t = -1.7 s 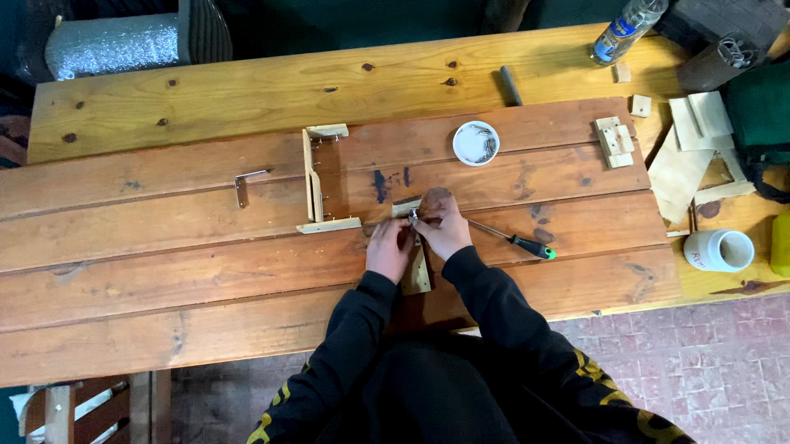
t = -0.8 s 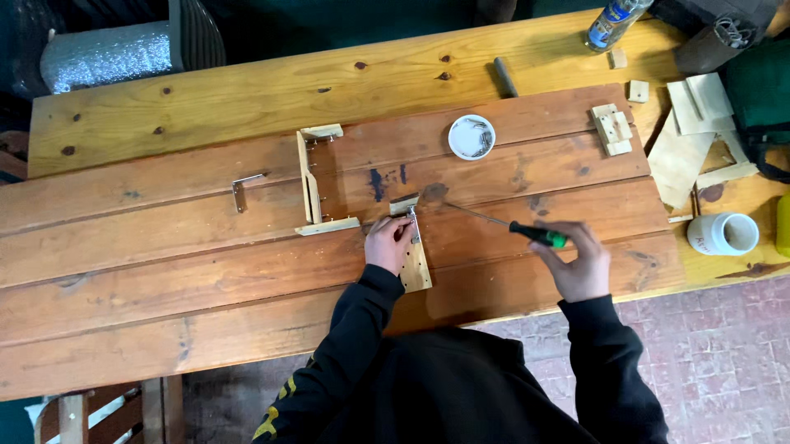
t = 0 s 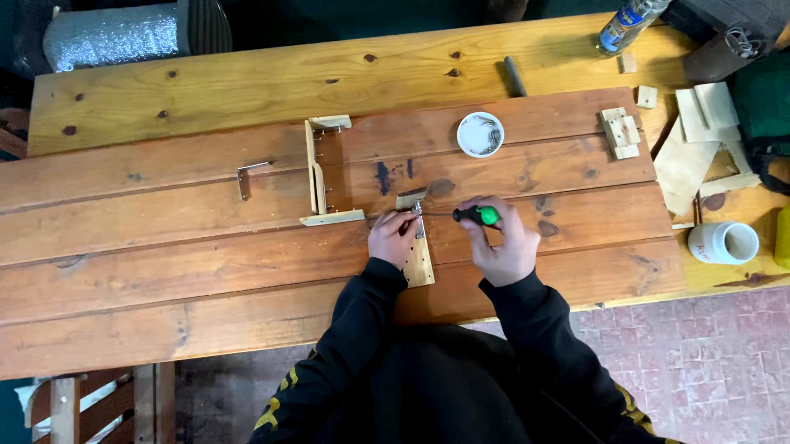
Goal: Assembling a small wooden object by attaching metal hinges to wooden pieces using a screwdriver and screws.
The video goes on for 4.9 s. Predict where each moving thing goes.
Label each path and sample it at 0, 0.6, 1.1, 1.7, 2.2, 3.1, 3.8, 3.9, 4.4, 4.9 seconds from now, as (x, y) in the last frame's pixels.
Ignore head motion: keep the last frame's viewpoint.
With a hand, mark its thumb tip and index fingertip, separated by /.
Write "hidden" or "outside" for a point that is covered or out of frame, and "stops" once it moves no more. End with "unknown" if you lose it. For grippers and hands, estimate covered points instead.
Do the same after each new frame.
screwdriver with black and green handle: (459, 215) (450, 207) (446, 206) (442, 201) (453, 190) (426, 209) (504, 228) (512, 230) (547, 239) (543, 240)
left hand: (419, 220)/(417, 216) (419, 217)/(416, 216) (419, 219)/(416, 215) (418, 216)/(417, 215) (418, 216)/(416, 217) (419, 220)/(415, 218) (417, 218)/(413, 218) (419, 221)/(414, 219) (423, 222)/(421, 216) (443, 283)/(396, 252)
right hand: (462, 216)/(476, 205) (446, 209)/(455, 194) (444, 209)/(447, 198) (435, 203)/(440, 183) (428, 186)/(471, 193) (420, 220)/(432, 200) (419, 197)/(450, 202) (434, 194)/(456, 208) (563, 254)/(575, 242) (424, 213)/(404, 185)

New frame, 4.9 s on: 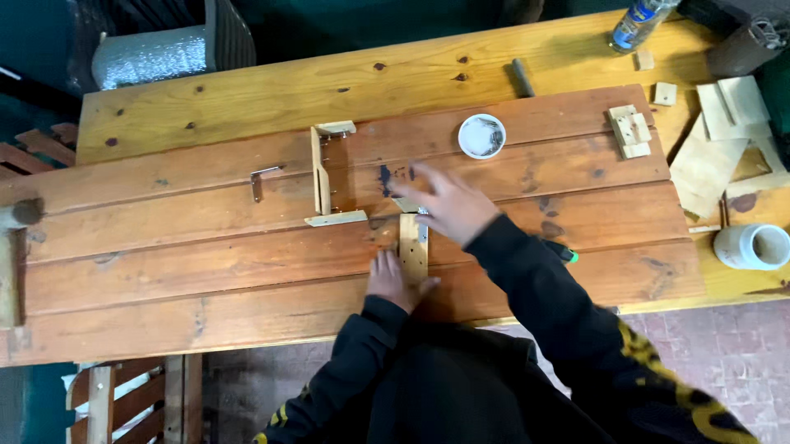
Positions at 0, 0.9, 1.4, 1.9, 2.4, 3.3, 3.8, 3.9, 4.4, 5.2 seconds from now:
long and short wooden slats joined by a bracket: (413, 244) (432, 227) (406, 118) (394, 112) (392, 115) stops
small wooden block: (632, 128) (632, 128) (632, 128) (632, 128) (632, 128) (623, 130) (500, 182) (465, 212) (419, 234) (427, 239)
left hand: (440, 284)/(395, 253) (395, 264)/(397, 250) (342, 134)/(352, 124) (347, 118)/(353, 118) (342, 120)/(349, 121) (540, 179)/(549, 168) (485, 198)/(495, 150) (454, 226)/(460, 187) (402, 249)/(404, 237) (242, 186)/(236, 180)
right hand: (415, 214)/(394, 187) (472, 245)/(477, 237) (432, 162)/(440, 154) (414, 149)/(421, 144) (415, 153)/(422, 146) (607, 149)/(635, 133) (503, 199)/(516, 173) (466, 228)/(470, 196) (418, 250)/(420, 221) (268, 169)/(271, 165)

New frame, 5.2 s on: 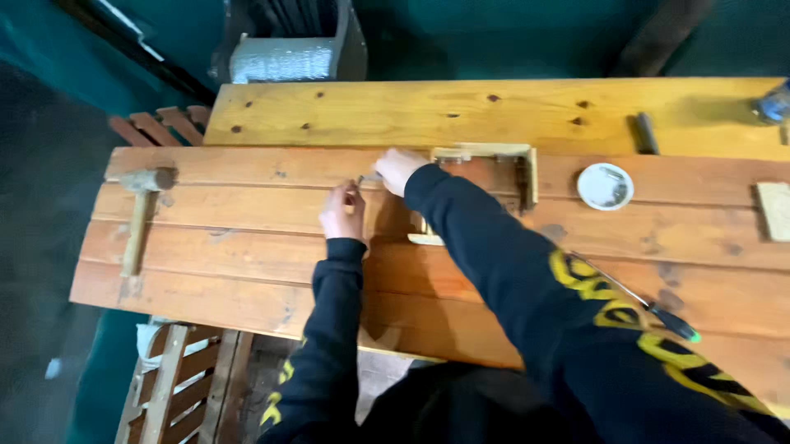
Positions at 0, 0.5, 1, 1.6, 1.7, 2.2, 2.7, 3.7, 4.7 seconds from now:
metal L-shaped bracket: (364, 179) (516, 271) (522, 284) (517, 275) (517, 274) (519, 274) (524, 273) (515, 272) (516, 256)
small wooden block: (537, 283) (542, 287) (538, 275) (535, 266) (535, 266) (533, 266) (537, 268) (529, 264) (530, 262)
left hand: (357, 194)/(355, 188) (494, 276)/(503, 265) (508, 288)/(511, 275) (510, 278)/(510, 264) (509, 277)/(509, 264) (517, 300)/(509, 286) (535, 292)/(528, 281) (524, 285)/(524, 275) (518, 277)/(519, 265)
right hand: (382, 182)/(384, 178) (533, 279)/(530, 263) (541, 290)/(544, 286) (535, 282)/(538, 279) (535, 282)/(537, 278) (533, 282)/(538, 278) (577, 235)/(581, 234) (536, 277)/(531, 275) (523, 277)/(529, 275)

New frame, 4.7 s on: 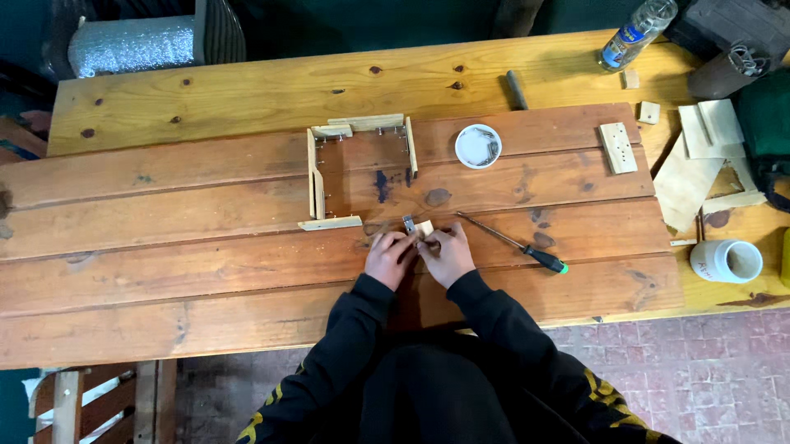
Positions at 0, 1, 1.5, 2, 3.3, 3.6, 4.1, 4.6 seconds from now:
screwdriver with black and green handle: (523, 248) (493, 243) (452, 245) (437, 232) (435, 245) (439, 241) (469, 232) (517, 239)
right hand: (421, 246)/(427, 244) (495, 246)/(517, 233) (451, 243)/(461, 236) (448, 240)/(428, 201) (430, 249)/(433, 239) (441, 246)/(445, 236) (472, 215)/(497, 226) (524, 226)/(535, 221)

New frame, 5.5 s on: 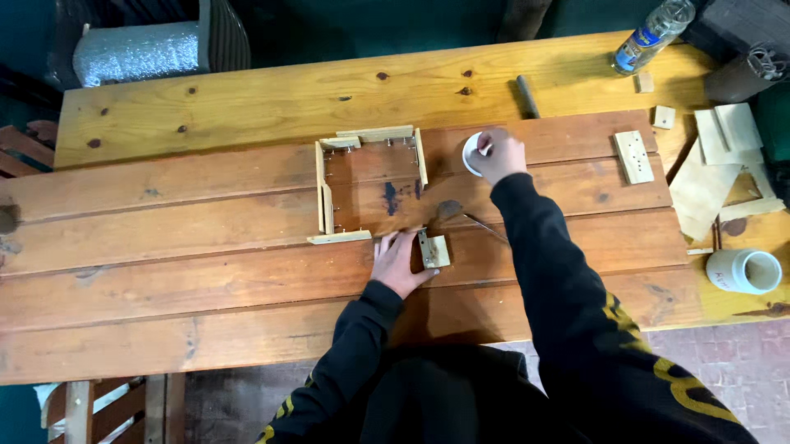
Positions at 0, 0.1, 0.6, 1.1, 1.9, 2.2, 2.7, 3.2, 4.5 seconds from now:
screwdriver with black and green handle: (489, 229) (489, 229) (489, 229) (489, 229) (529, 250) (508, 247) (462, 247) (453, 246) (433, 237)
left hand: (437, 273)/(418, 226) (433, 273)/(418, 227) (432, 272)/(416, 227) (431, 265)/(406, 224) (417, 246)/(417, 240) stops
right hand: (475, 153)/(479, 148) (468, 174)/(471, 168) (427, 241)/(423, 240) (419, 240)/(421, 236) (525, 269)/(545, 251) (512, 251)/(531, 238) (459, 247)/(478, 241) (454, 245)/(466, 237) (409, 234)/(439, 227)

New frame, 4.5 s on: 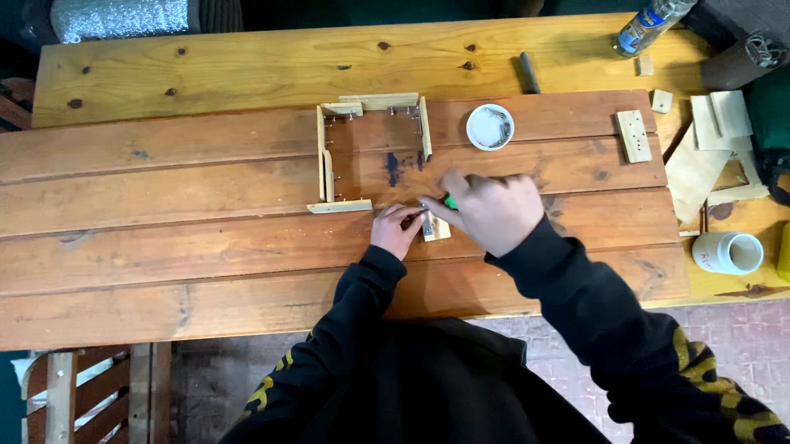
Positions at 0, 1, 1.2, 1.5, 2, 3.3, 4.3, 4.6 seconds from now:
screwdriver with black and green handle: (449, 202) (455, 199) (445, 196) (445, 201) (570, 220) (578, 219) stops
metal L-shaped bracket: (427, 222) (425, 219) (425, 219) (426, 224) (444, 234) (466, 247) (457, 251) (440, 225)
small wooden block: (437, 227) (437, 226) (436, 228) (437, 229) (451, 244) (465, 262) (452, 266) (417, 243)
flat wooden piece with drilled holes: (633, 136) (633, 136) (633, 136) (633, 136) (633, 136) (475, 197) (450, 216) (450, 216)
left hand: (418, 215)/(420, 211) (418, 216)/(421, 210) (417, 215)/(421, 210) (418, 215)/(420, 209) (440, 230)/(441, 222) (431, 230)/(422, 205) (451, 285)/(440, 253) (425, 262)/(414, 226)
right hand: (427, 197)/(458, 190) (437, 198)/(458, 186) (429, 207)/(446, 177) (422, 203)/(458, 187) (604, 221)/(602, 222) (483, 213)/(489, 200) (477, 248)/(477, 238) (459, 230)/(460, 220)

